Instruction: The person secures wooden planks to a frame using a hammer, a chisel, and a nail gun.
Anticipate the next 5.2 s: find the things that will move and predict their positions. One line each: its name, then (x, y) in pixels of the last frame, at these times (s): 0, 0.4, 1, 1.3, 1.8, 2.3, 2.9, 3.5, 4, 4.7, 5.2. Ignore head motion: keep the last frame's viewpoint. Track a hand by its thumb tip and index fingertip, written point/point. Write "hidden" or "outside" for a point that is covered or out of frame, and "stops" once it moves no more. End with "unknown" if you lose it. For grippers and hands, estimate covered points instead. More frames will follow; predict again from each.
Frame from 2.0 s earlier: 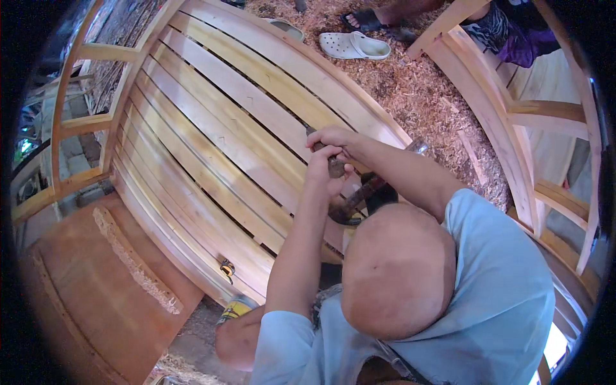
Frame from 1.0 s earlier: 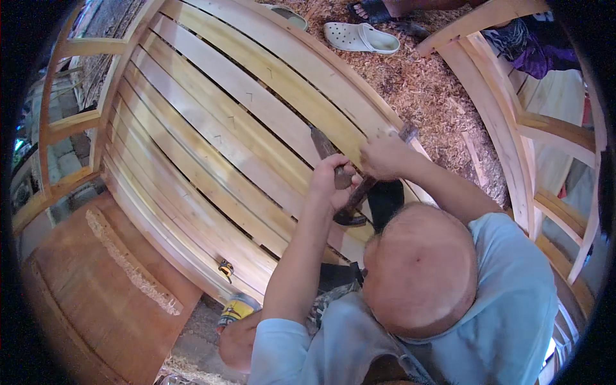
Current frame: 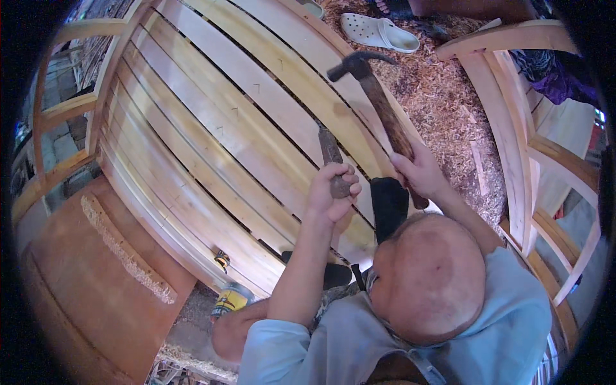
claw hammer with wooden handle: (379, 104) (362, 98) (364, 100) (362, 106) (361, 106) (368, 79) (327, 53) (341, 51) (358, 90) (358, 87) (344, 92)
left hand: (345, 166)/(343, 167) (344, 164)/(344, 167) (343, 161)/(344, 164) (345, 159)/(350, 162) (349, 171)/(350, 172) (348, 172)/(347, 173) (349, 172)/(348, 175) (351, 170)/(349, 172) (345, 175)/(344, 176) (345, 173)/(346, 172) (339, 178)/(342, 176)
right hand: (392, 156)/(391, 149) (373, 128)/(378, 136) (376, 133)/(381, 138) (380, 160)/(376, 168) (377, 163)/(377, 167) (389, 153)/(385, 133) (369, 117)/(371, 119) (367, 122)/(359, 114) (374, 124)/(372, 131) (373, 133)/(372, 135) (360, 135)/(363, 147)

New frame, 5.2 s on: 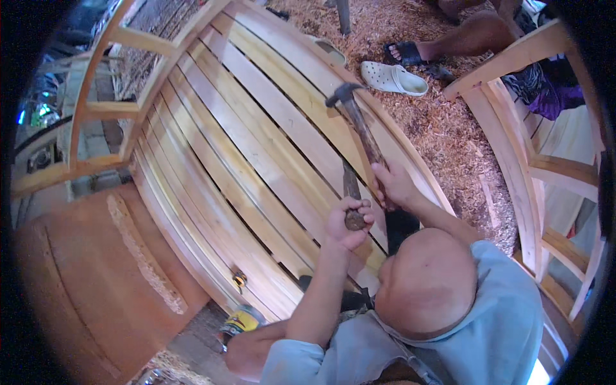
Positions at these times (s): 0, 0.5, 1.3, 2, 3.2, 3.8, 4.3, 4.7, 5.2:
claw hammer with wooden handle: (361, 127) (367, 124) (375, 132) (340, 106) (366, 125) (391, 158) (370, 139) stops
chisel with wooden handle: (351, 193) (353, 192) (353, 191) (359, 196) (358, 186) (278, 164) (333, 178) (326, 173) (321, 199)
left hand: (356, 202)/(358, 201) (359, 201)/(359, 200) (359, 199)/(361, 197) (362, 197)/(364, 197) (366, 180)/(362, 183) (301, 161)/(301, 167) (376, 200)/(357, 190) (361, 188)/(352, 184) (344, 208)/(345, 211)
right hand: (375, 165)/(378, 176) (379, 166)/(381, 175) (393, 163)/(394, 172) (369, 150)/(374, 145) (378, 174)/(382, 169) (371, 137)/(369, 127) (328, 190)/(338, 186) (316, 174)/(325, 169) (300, 191)/(318, 191)

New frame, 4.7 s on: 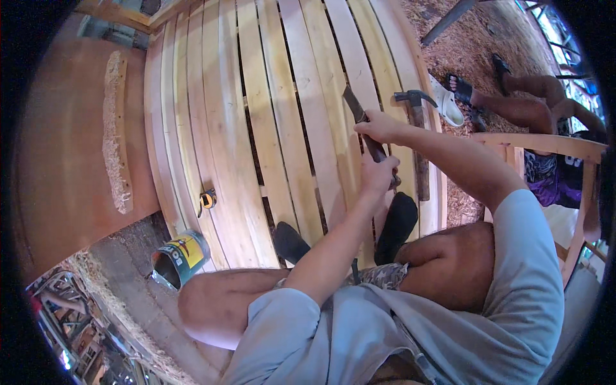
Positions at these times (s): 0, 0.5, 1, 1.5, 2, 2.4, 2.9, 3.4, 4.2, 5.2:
chisel with wooden handle: (368, 133) (345, 161) (331, 189) (323, 180) (333, 175) (330, 138) (339, 149) (340, 149) (312, 180) (277, 142)
left hand: (397, 160)/(388, 154) (379, 168)/(378, 172) (339, 208)/(342, 207) (333, 172)/(341, 179) (338, 167)/(347, 173) (321, 136)/(339, 141) (338, 143)/(348, 147) (350, 166)/(354, 167) (343, 179)/(343, 181) (283, 138)/(273, 125)
right hand: (356, 129)/(363, 131) (338, 135)/(347, 145) (340, 173)/(349, 175) (331, 186)/(308, 161) (337, 194)/(322, 175) (345, 183)/(323, 158) (335, 180)/(330, 159) (345, 170)/(330, 152) (336, 185)/(312, 171) (304, 157)/(288, 147)

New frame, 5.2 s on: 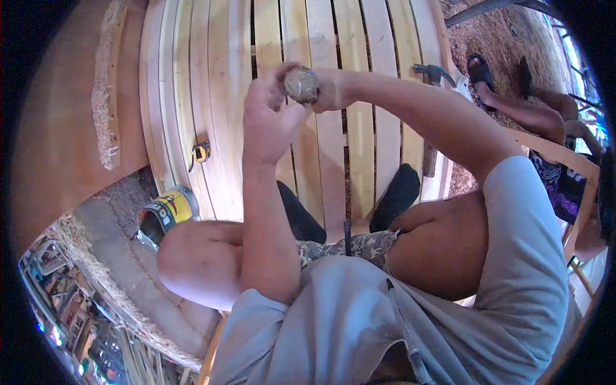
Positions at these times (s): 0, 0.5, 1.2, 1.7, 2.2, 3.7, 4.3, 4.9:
claw hammer with wooden handle: (432, 106) (432, 106) (432, 106) (432, 106) (432, 106) (401, 117) (395, 132) (398, 135)
chisel with wooden handle: (302, 87) (302, 108) (408, 128) (447, 159) (437, 181) stops
left hand: (304, 86)/(293, 70) (327, 101)/(319, 90) (357, 154)/(352, 147) (346, 170)/(337, 169) (352, 175)/(334, 173) (352, 161)/(326, 152) (348, 166)/(328, 158) (354, 154)/(336, 144)
right hand: (317, 111)/(300, 99) (306, 120)/(295, 95) (386, 121)/(394, 100) (445, 139)/(451, 128) (428, 191)/(444, 182) (391, 141)/(394, 140) (386, 154)/(389, 153) (390, 152)/(390, 150)

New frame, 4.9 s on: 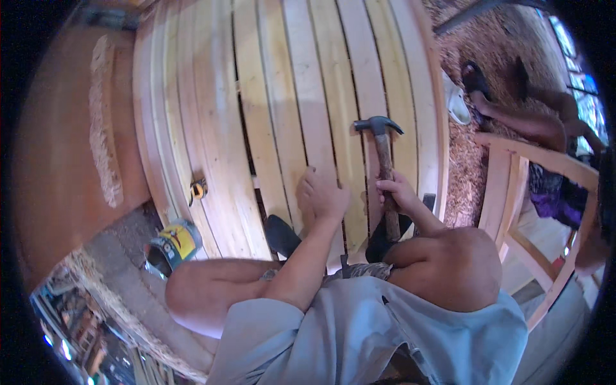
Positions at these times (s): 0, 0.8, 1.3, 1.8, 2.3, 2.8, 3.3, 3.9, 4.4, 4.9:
claw hammer with wooden handle: (385, 162) (421, 153) (429, 153) (423, 150) stops
left hand: (342, 185)/(324, 176) (361, 175)/(337, 171) (364, 174)/(344, 170) (353, 154)/(338, 160) (341, 157)/(332, 159) (340, 162)/(334, 157) (347, 159)/(339, 164) (333, 161)/(341, 158) (352, 172)/(345, 173) (337, 157)/(339, 157)
right hand: (378, 180)/(378, 178) (409, 169)/(412, 169) (415, 169)/(419, 169) (360, 136)/(368, 117) (333, 150)/(364, 105) unknown

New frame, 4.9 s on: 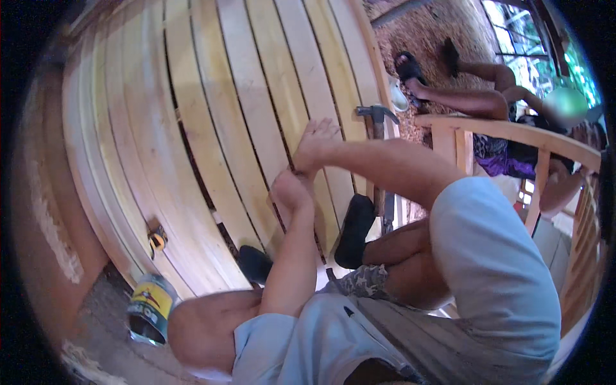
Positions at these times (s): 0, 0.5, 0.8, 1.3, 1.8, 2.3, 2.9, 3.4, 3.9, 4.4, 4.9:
claw hammer with wooden handle: (379, 138) (379, 138) (375, 147) (377, 144) (377, 145) (381, 145) (382, 139) (330, 146) (341, 107) (341, 144) (310, 142)
left hand: (290, 170)/(291, 170) (289, 175)/(263, 175) (293, 175)/(261, 176) (292, 176)/(265, 177) (287, 175)/(265, 177) (282, 151)/(259, 151) (283, 155)/(261, 159) (282, 156)/(259, 160) (280, 155)/(257, 155) (286, 162)/(266, 154) (271, 191)/(259, 164)
right hand: (295, 168)/(310, 121) (337, 166)/(334, 151) (373, 166)/(388, 148) (372, 165)/(380, 150) (372, 164)/(378, 148) (371, 157)/(377, 143) (371, 163)/(371, 154) (327, 167)/(332, 170) (354, 164)/(346, 146) (347, 185)/(353, 185) (329, 177)/(336, 176)

